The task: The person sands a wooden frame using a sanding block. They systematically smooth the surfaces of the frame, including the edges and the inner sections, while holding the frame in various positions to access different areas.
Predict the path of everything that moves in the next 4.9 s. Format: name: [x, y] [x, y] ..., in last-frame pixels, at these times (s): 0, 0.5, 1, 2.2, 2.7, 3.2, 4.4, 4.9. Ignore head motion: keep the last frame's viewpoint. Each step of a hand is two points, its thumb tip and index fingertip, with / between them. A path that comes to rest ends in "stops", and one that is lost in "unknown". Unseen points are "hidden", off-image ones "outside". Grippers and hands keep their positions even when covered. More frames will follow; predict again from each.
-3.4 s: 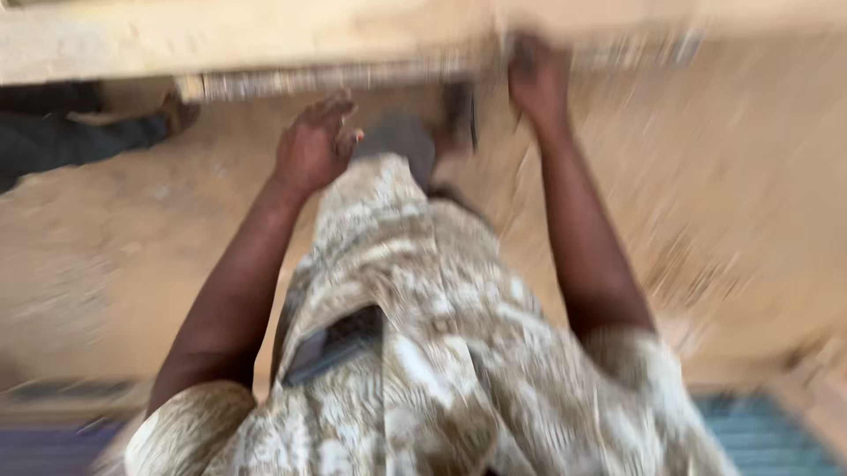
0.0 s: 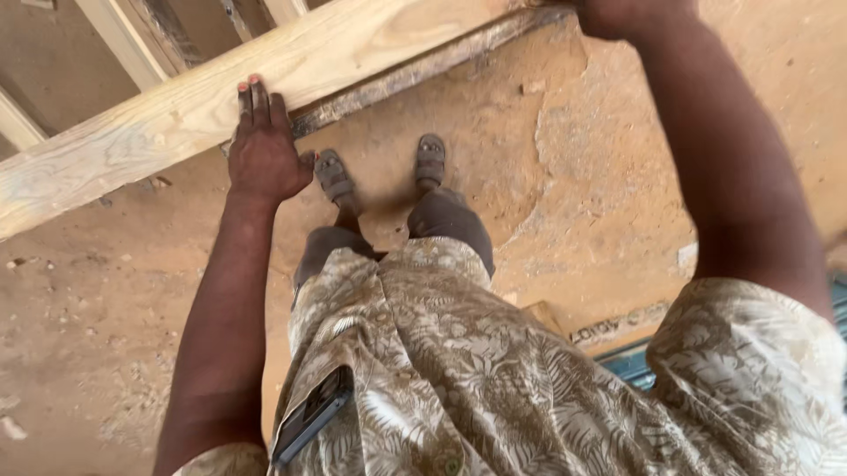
small flat grey sanding block: hidden hidden hidden [485, 57] [445, 110] outside outside outside
left hand: [316, 156]/[271, 94] [314, 147]/[267, 86] [308, 160]/[266, 94] [292, 164]/[271, 92] [201, 150]/[171, 123] [161, 149]/[139, 137] [228, 25]/[222, 20] [219, 22]/[213, 21]

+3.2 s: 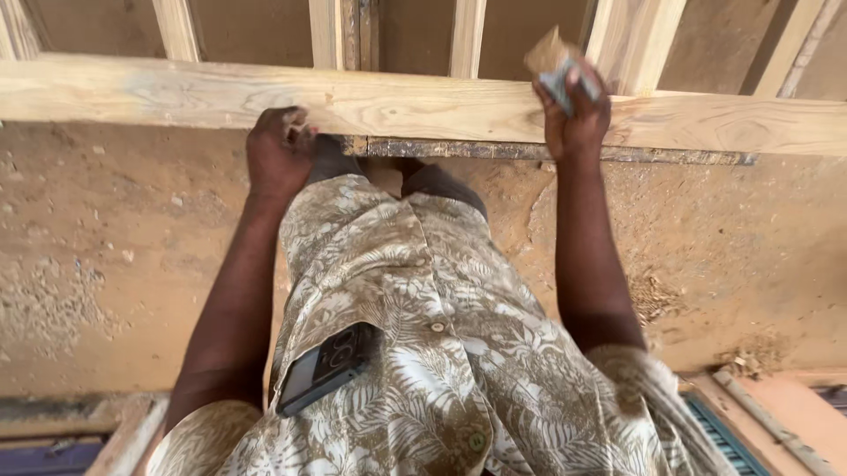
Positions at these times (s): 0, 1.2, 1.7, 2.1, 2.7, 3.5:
small flat grey sanding block: [561, 71] outside outside outside outside outside
left hand: [314, 126]/[302, 108] [410, 54]/[404, 46] [406, 50]/[398, 45] [405, 49]/[398, 44] [404, 55]/[397, 51] [401, 56]/[397, 58]
right hand: [574, 69]/[569, 49] outside outside outside outside outside

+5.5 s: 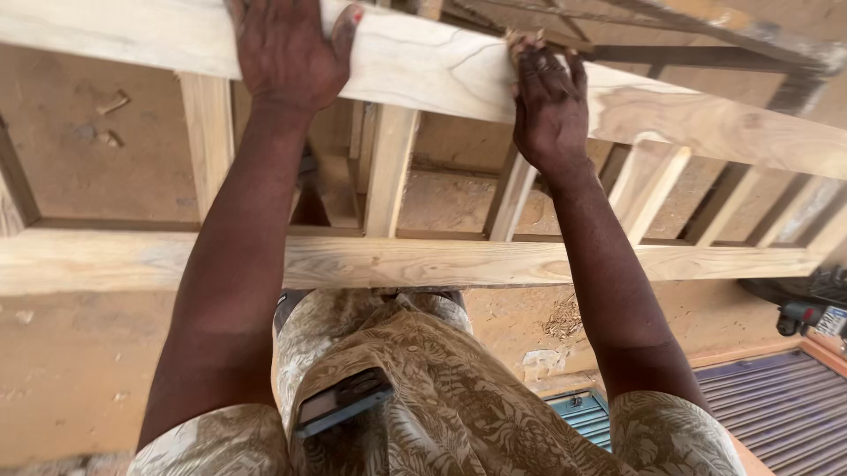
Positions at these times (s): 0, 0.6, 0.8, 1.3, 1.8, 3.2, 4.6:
small flat grey sanding block: [532, 53] [569, 50] [564, 60] [560, 74] [538, 14] [554, 327] [741, 449]
left hand: [355, 12]/outside [354, 10]/outside [351, 15]/outside [350, 16]/outside [347, 18]/outside [336, 28]/outside outside
right hand: [517, 83]/[522, 44] [571, 58]/[583, 54] [567, 64]/[576, 63] [568, 74]/[574, 60] [538, 14]/[514, 13] [559, 332]/[552, 310] outside/[484, 456]

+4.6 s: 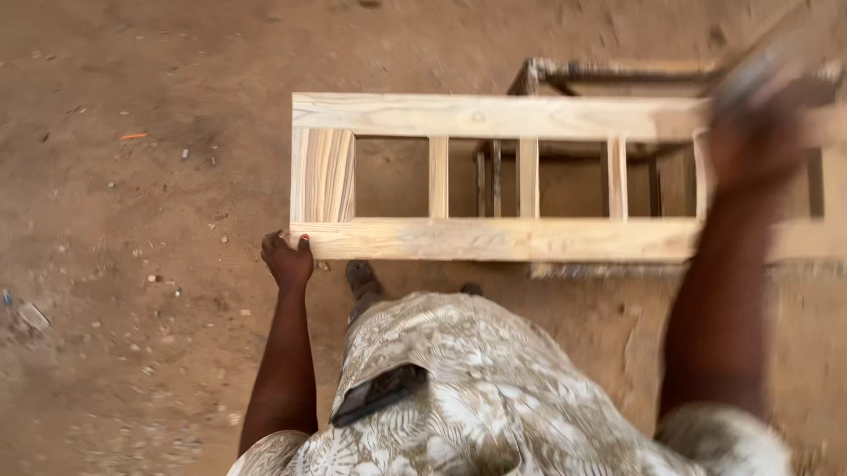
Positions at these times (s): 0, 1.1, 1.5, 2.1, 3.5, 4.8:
small flat grey sanding block: [744, 79] [466, 159] [455, 159] [442, 161] [345, 128] [317, 134]
left hand: [308, 237]/[283, 231] [294, 224]/[296, 235] [294, 229]/[298, 241] [317, 239]/[317, 242] [323, 243]/[322, 246] [326, 243]/[325, 248]
right hand: [656, 257]/[649, 237] [467, 158]/[463, 140] [454, 153]/[452, 138] [441, 161]/[441, 144] [360, 123]/[341, 129] [328, 148]/[308, 140]

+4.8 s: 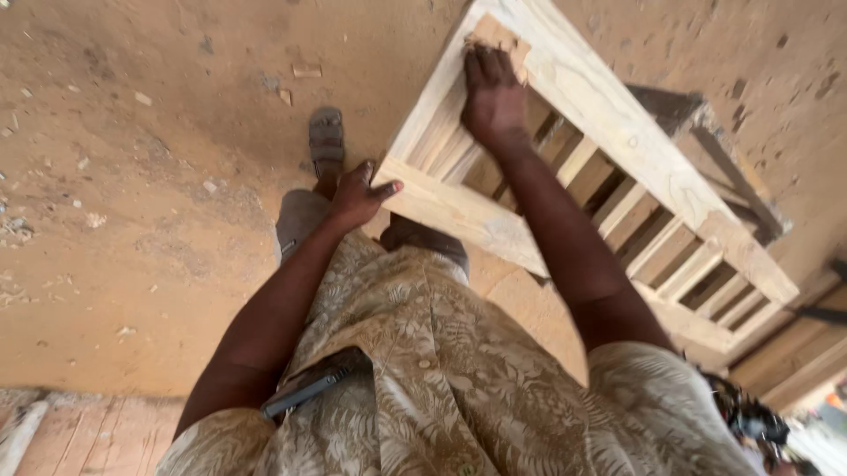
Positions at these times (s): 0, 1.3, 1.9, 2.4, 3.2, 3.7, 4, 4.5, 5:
small flat grey sanding block: [487, 50] [537, 80] [529, 43] [534, 52] [541, 65] [536, 80] [534, 53] [524, 80] [539, 53]
right hand: [488, 81]/[470, 48] [568, 77]/[538, 82] [544, 78]/[529, 48] [554, 49]/[526, 38] [562, 72]/[538, 66] [537, 82]/[530, 71] [549, 62]/[538, 46] [550, 83]/[518, 82] unknown

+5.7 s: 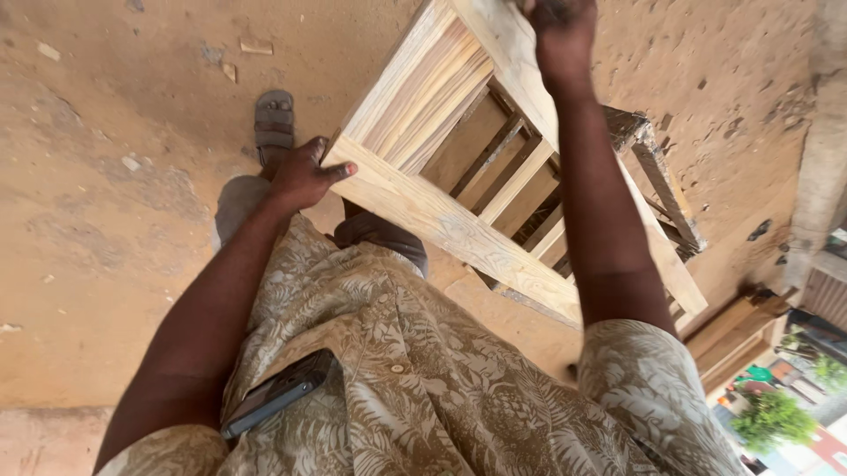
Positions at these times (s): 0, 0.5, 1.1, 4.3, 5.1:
small flat grey sanding block: [527, 7] [515, 28] [502, 52] hidden [415, 177]
left hand: [355, 167]/[333, 153] [352, 170]/[330, 155] [348, 163]/[326, 142] [348, 177]/[332, 163] [330, 184]/[323, 171]
right hand: [534, 14]/[530, 22] outside [515, 75]/[498, 52] [550, 63]/[531, 49] [425, 193]/[414, 173]

